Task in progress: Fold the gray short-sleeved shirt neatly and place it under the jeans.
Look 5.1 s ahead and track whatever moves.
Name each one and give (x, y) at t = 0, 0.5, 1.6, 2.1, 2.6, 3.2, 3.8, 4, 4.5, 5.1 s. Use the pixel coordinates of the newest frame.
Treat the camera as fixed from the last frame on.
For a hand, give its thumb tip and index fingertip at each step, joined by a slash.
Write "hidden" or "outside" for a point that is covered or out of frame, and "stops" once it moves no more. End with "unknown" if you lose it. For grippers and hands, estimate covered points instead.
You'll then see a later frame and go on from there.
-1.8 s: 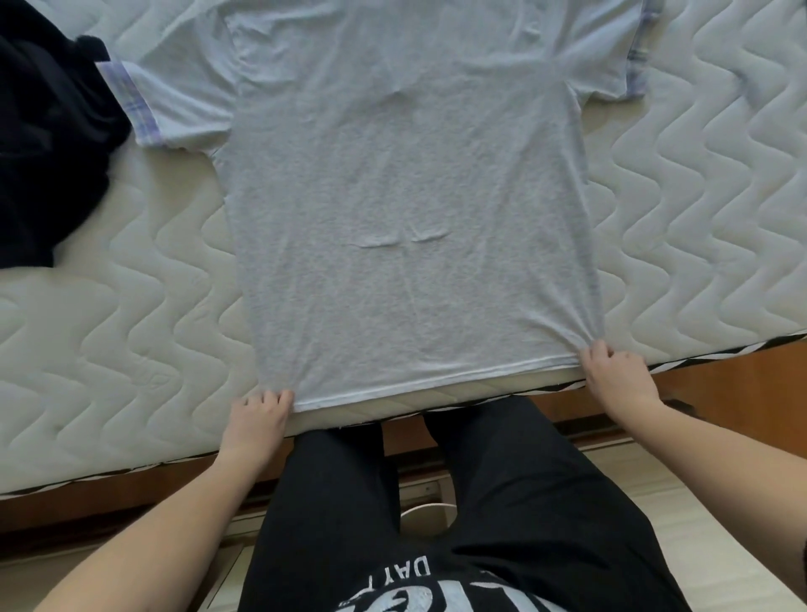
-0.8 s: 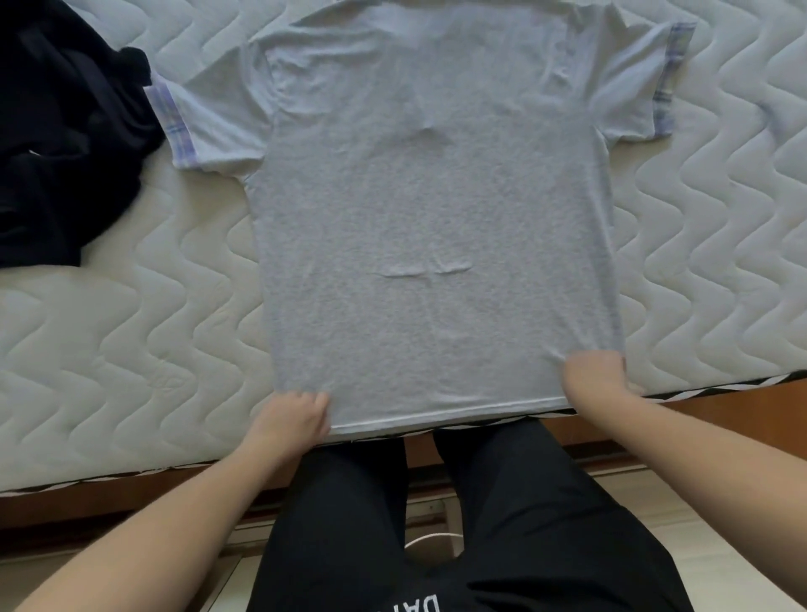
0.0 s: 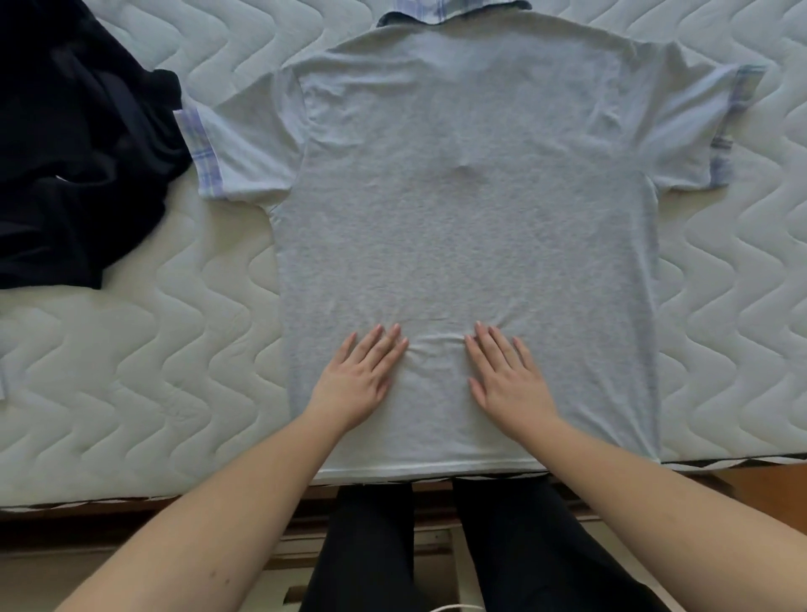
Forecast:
gray short-sleeved polo shirt with plaid trim: (467, 246) (467, 246) (477, 238) (499, 244) (501, 249) (499, 242) (499, 237) (499, 239) (501, 243) (509, 237)
left hand: (386, 375)/(399, 339) (311, 310)/(314, 294) (320, 97)/(323, 73) (375, 81)/(392, 81) (363, 58)/(356, 48) (359, 51)/(345, 48) (355, 47)/(348, 48) (354, 48)/(348, 48) (418, 90)/(419, 77) (381, 144)/(375, 152)
right hand: (473, 379)/(474, 342) (397, 300)/(396, 289) (374, 89)/(363, 99) (441, 120)/(423, 124) (453, 99)/(460, 113) (511, 98)/(516, 101) (461, 170)/(468, 184) (463, 215)/(471, 230) (477, 126)/(482, 135) (423, 218)/(425, 234)

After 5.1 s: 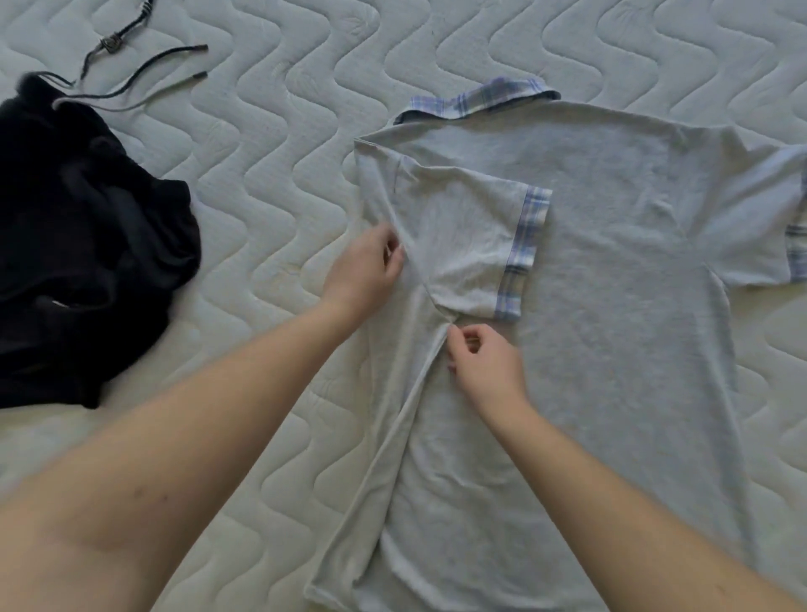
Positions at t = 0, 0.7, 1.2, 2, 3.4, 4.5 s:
gray short-sleeved polo shirt with plaid trim: (549, 338) (547, 361) (548, 366) (548, 361) (552, 349) (550, 353)
left hand: (400, 248)/(393, 255) (363, 498)/(368, 524) (397, 557)/(379, 544) (411, 605)/(400, 576) (382, 385)/(380, 351) (415, 577)/(434, 529)
right hand: (450, 326)/(453, 344) (393, 462)/(385, 451) (436, 561)/(427, 553) (444, 603)/(456, 608) (419, 339)/(408, 339) (452, 563)/(466, 589)

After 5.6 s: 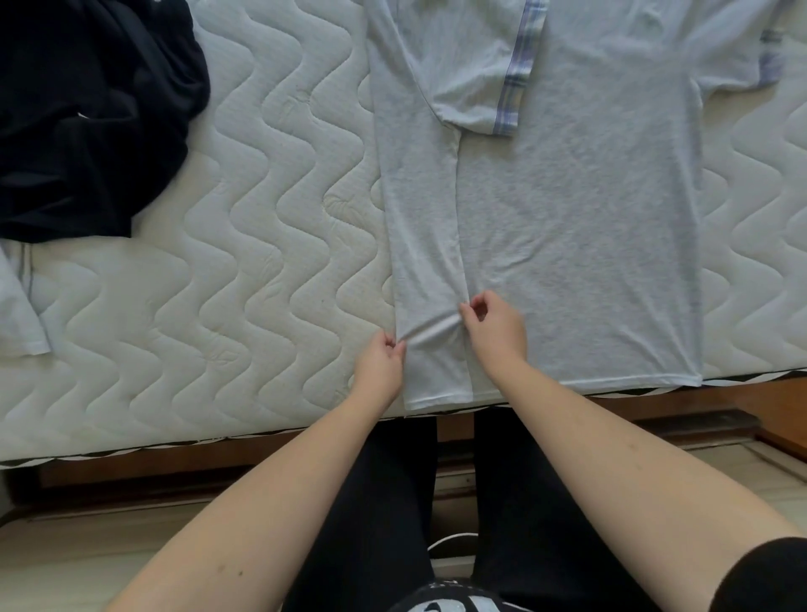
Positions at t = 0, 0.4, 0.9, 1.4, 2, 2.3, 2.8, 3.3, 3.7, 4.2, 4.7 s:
gray short-sleeved polo shirt with plaid trim: (542, 154) (543, 155) (542, 156) (539, 159) (547, 166) (539, 167) (581, 136) (556, 109) (515, 140) (507, 146) (505, 150)
left hand: (399, 341)/(397, 350) (415, 390)/(414, 382) (415, 396)/(396, 407) (460, 303)/(455, 299) (603, 148)/(614, 99) (606, 143)/(635, 78) outside/(655, 26) outside outside outside outside
right hand: (464, 302)/(467, 313) (452, 364)/(467, 373) (463, 381)/(477, 386) (514, 292)/(514, 299) (718, 96)/(728, 104) (756, 49)/(748, 60) outside (610, 12)/(608, 10) (538, 48)/(538, 27) (585, 53)/(600, 21) (596, 41)/(613, 18)

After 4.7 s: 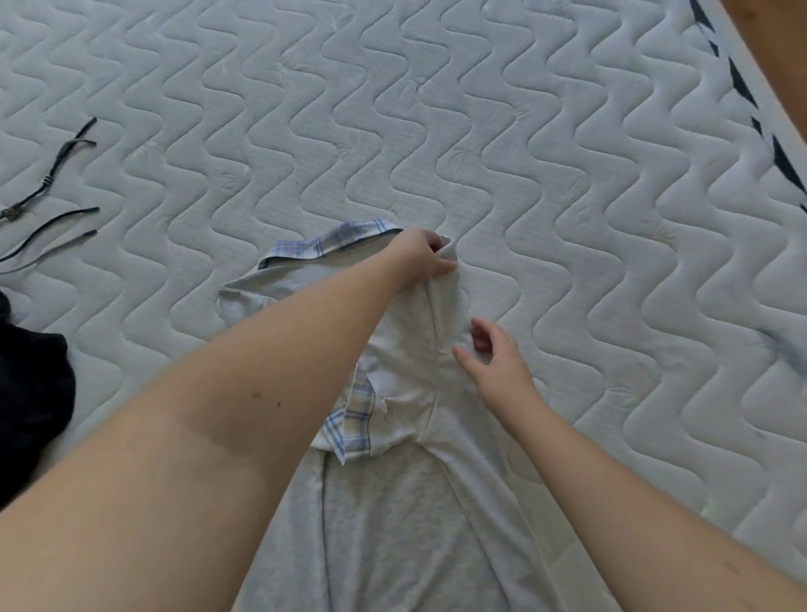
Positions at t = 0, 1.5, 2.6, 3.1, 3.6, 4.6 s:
gray short-sleeved polo shirt with plaid trim: (378, 457) (377, 477) (376, 509) (387, 524) (391, 543) (381, 525)
left hand: (453, 264)/(448, 252) (438, 460)/(424, 456) (478, 591)/(482, 586) outside outside (475, 548)/(463, 555)
right hand: (454, 350)/(470, 321) (480, 426)/(488, 404) outside outside outside outside

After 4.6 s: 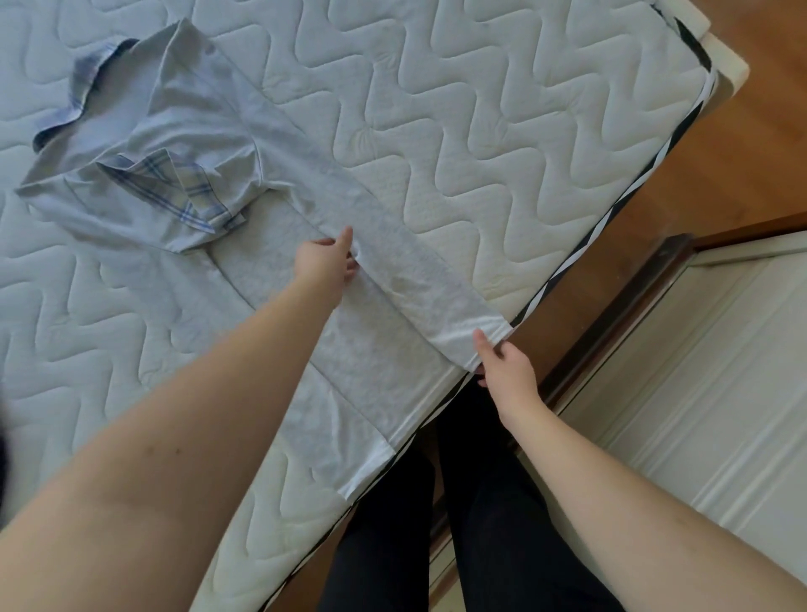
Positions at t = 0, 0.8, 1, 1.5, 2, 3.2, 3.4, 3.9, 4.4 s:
gray short-sleeved polo shirt with plaid trim: (265, 250) (265, 250) (261, 248) (266, 248) (273, 252) (257, 247) (251, 236) (261, 249) (261, 247)
left hand: (347, 230)/(347, 244) (333, 228)/(329, 226) (372, 261)/(367, 268) (465, 349)/(467, 350) (404, 329)/(408, 342) (247, 195)/(265, 210) (165, 158)/(156, 180) (126, 171)/(132, 180) (165, 183)/(145, 207)
right hand: (477, 330)/(472, 345) (467, 352)/(473, 364) (510, 327)/(509, 337) (483, 313)/(491, 320) (476, 308)/(490, 309) (325, 191)/(315, 189) (282, 175)/(275, 173) (208, 217)/(227, 205) (234, 232)/(230, 230)

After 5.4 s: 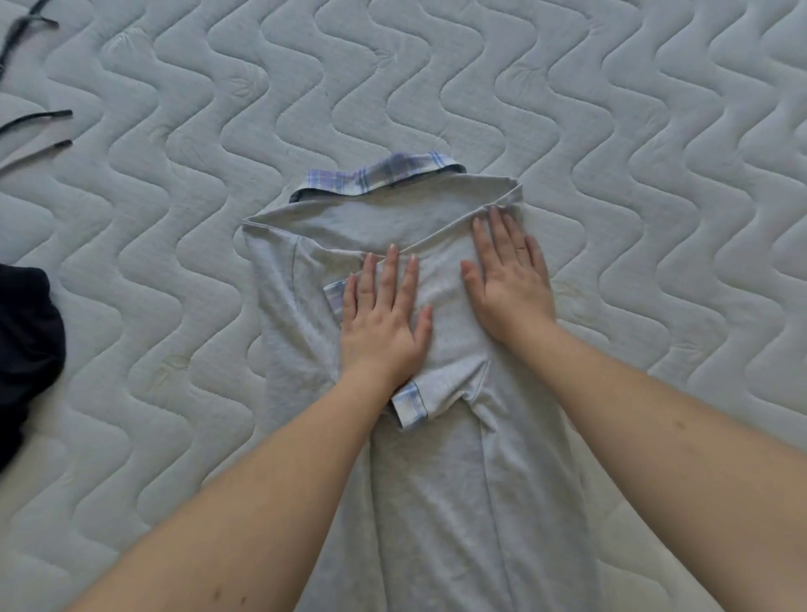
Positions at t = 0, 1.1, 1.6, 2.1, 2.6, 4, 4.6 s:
left hand: (424, 305)/(406, 255) (395, 286)/(378, 239) (395, 272)/(374, 226) (325, 238)/(292, 197) (361, 211)/(346, 161) (397, 586)/(370, 523) outside
right hand: (468, 261)/(479, 216) (465, 235)/(491, 189) (468, 228)/(495, 184) (430, 221)/(461, 176) (381, 198)/(383, 151) (486, 576)/(500, 514) outside

